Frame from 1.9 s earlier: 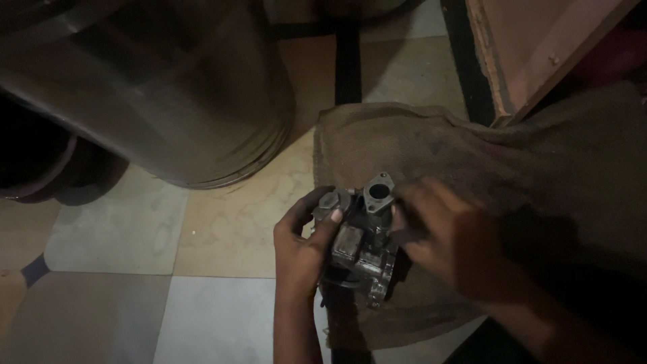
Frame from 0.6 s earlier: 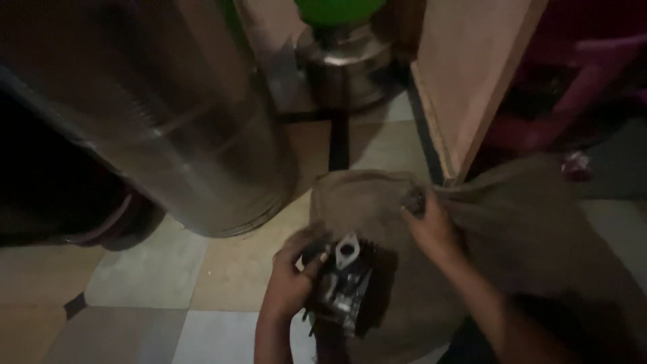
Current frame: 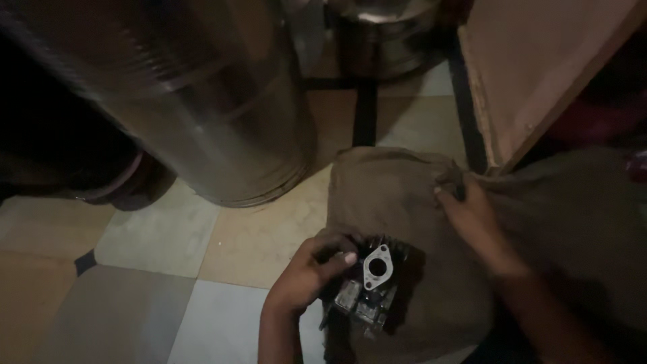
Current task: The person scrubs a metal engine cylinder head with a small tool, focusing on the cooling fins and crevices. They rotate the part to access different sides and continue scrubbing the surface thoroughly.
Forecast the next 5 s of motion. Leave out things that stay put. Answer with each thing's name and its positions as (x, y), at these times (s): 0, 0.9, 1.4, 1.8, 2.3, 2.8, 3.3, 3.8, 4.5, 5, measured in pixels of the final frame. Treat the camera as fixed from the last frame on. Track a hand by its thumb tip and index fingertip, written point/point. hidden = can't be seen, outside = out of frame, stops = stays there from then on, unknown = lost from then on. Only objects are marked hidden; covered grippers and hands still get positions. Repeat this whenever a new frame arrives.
metal engine cylinder head: (366, 287) (369, 285) (368, 277) (369, 279) (368, 268) (368, 263) (359, 255) stops
orange-handled blade tool: hidden hidden (453, 215) (452, 222) (454, 202) (455, 230) (447, 242) (443, 242) (458, 248) (456, 244)
left hand: (354, 257)/(354, 257) (356, 255)/(359, 254) (351, 253)/(355, 227) (366, 265)/(376, 229) (385, 255)/(379, 221) (382, 243)/(352, 208) (357, 246)/(343, 209) (353, 243)/(338, 211) (357, 246)/(345, 214) (359, 244)/(344, 215)
right hand: (438, 190)/(454, 174) (424, 202)/(432, 190) (433, 218)/(430, 186) (438, 205)/(435, 189) (445, 189)/(444, 180) (444, 224)/(440, 227) (417, 240)/(417, 237) (414, 259)/(414, 262) (411, 273)/(425, 269) (421, 264)/(415, 254)

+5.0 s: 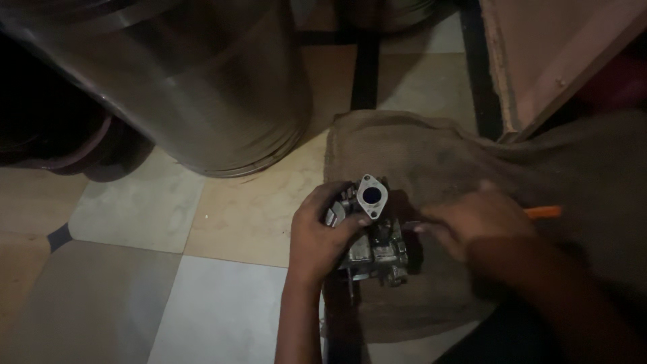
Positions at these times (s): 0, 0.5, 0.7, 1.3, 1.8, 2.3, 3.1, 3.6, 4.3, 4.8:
orange-handled blade tool: (477, 218) (465, 197) (468, 201) (469, 202) (471, 202) (475, 217) (467, 228) (471, 225) (471, 227) (482, 231)
right hand: (437, 242)/(428, 230) (438, 232)/(418, 224) (432, 233)/(412, 229) (435, 239)/(420, 238) (436, 244)/(426, 238) (422, 242)/(424, 244) (411, 243)/(408, 231) (419, 236)/(417, 229) (414, 235)/(406, 203) (451, 257)/(429, 243)

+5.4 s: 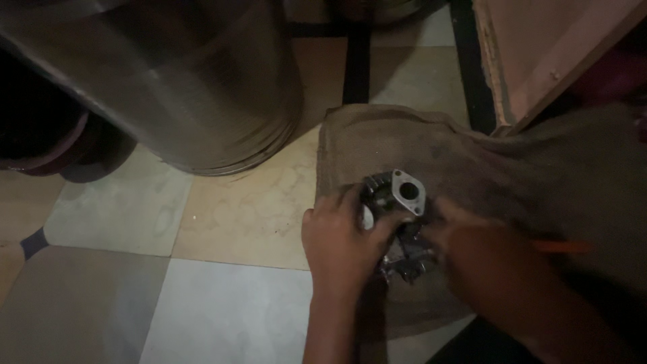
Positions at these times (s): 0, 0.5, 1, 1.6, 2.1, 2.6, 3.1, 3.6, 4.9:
metal engine cylinder head: (392, 227) (399, 228) (402, 227) (406, 227) (409, 228) (408, 226) (393, 224) (381, 223) (365, 229)
orange-handled blade tool: (500, 244) (499, 244) (519, 245) (512, 240) (514, 238) (507, 244) (488, 200) (479, 205) (469, 214)
left hand: (406, 216)/(359, 189) (406, 218)/(362, 190) (413, 214)/(361, 189) (419, 216)/(366, 191) (423, 215)/(369, 189) (420, 216)/(367, 190) (394, 204)/(355, 190) (366, 200)/(338, 190) (340, 196)/(322, 188)
right hand: (442, 258)/(433, 254) (433, 255)/(448, 244) (454, 270)/(453, 247) (446, 261)/(448, 247) (436, 237)/(450, 247) (445, 256)/(451, 243) (456, 191)/(463, 211) (452, 202)/(463, 206) (443, 245)/(419, 232)

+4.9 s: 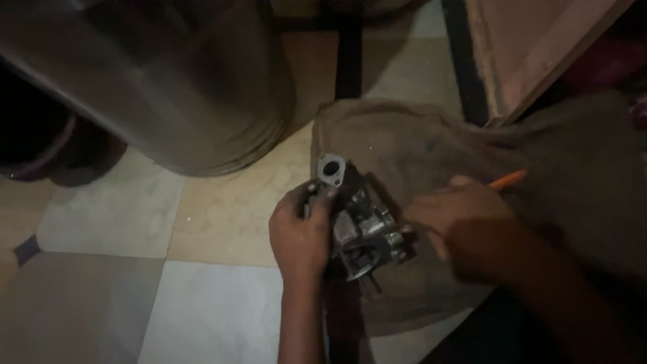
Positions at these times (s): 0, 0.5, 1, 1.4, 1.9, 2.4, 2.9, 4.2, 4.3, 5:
orange-handled blade tool: (460, 204) (471, 184) (458, 180) (470, 172) (463, 183) (455, 198) (477, 181) (435, 219) (437, 219) (441, 216)
right hand: (435, 236)/(411, 224) (423, 212)/(413, 194) (438, 221)/(410, 199) (443, 208)/(421, 189) (434, 214)/(416, 196) (417, 216)/(414, 205) (434, 198)/(430, 186) (402, 215)/(410, 219) (401, 213)/(414, 210) (407, 212)/(420, 217)

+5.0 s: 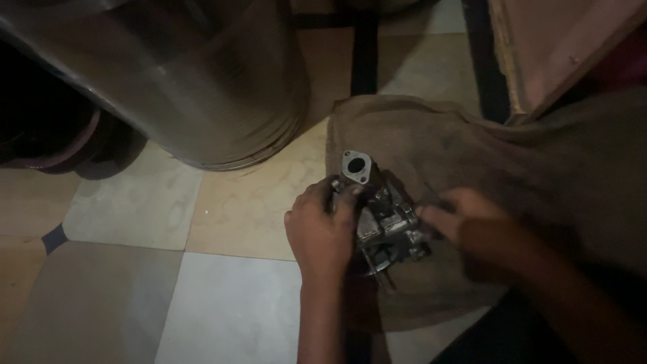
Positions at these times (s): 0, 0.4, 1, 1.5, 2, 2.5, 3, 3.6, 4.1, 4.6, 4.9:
orange-handled blade tool: (457, 218) (449, 224) (476, 206) (488, 184) (491, 187) (490, 188) (497, 214) (494, 209) (481, 217) (502, 235) (489, 251)
left hand: (352, 186)/(334, 178) (359, 190)/(339, 181) (346, 189)/(326, 181) (343, 185)/(325, 181) (346, 186)/(325, 182) (346, 185)/(327, 181) (340, 183)/(329, 180) (330, 182)/(321, 178) (332, 183)/(322, 182) (345, 182)/(328, 187) (339, 182)/(329, 199)
right hand: (422, 214)/(435, 219) (409, 227)/(437, 212) (431, 198)/(435, 190) (441, 221)/(427, 204) (436, 220)/(426, 208) (445, 220)/(430, 204) (427, 222)/(424, 212) (435, 199)/(445, 188) (422, 218)/(425, 203) (419, 224)/(442, 233) (402, 260)/(415, 261)

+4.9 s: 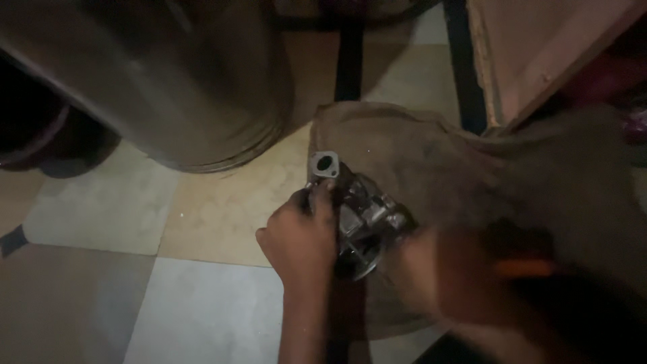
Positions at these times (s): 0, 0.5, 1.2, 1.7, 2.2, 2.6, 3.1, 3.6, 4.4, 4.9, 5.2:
metal engine cylinder head: (358, 216) (359, 220) (360, 219) (353, 220) (344, 220) (349, 221) (367, 228) (379, 236) (392, 243) (378, 240) (383, 237)
orange-handled blade tool: (473, 258) (491, 218) (483, 240) (476, 200) (480, 183) (473, 195) (463, 194) (461, 194) stops
left hand: (325, 186)/(315, 203) (326, 187)/(313, 198) (330, 187)/(314, 203) (319, 186)/(309, 196) (303, 189)/(302, 196) (311, 190)/(308, 196) (354, 205)/(325, 190) (376, 222)/(323, 155) (417, 226)/(390, 226) (316, 191)/(338, 164) (269, 181)/(321, 145)
right hand: (388, 266)/(401, 267) (439, 202)/(449, 204) (409, 221)/(424, 221) (442, 190)/(446, 196) (433, 185)/(460, 203) (444, 185)/(447, 202) (426, 195)/(431, 193) (430, 196)/(438, 190) (428, 192)/(433, 189) (434, 191)/(443, 176) (432, 189)/(444, 175)

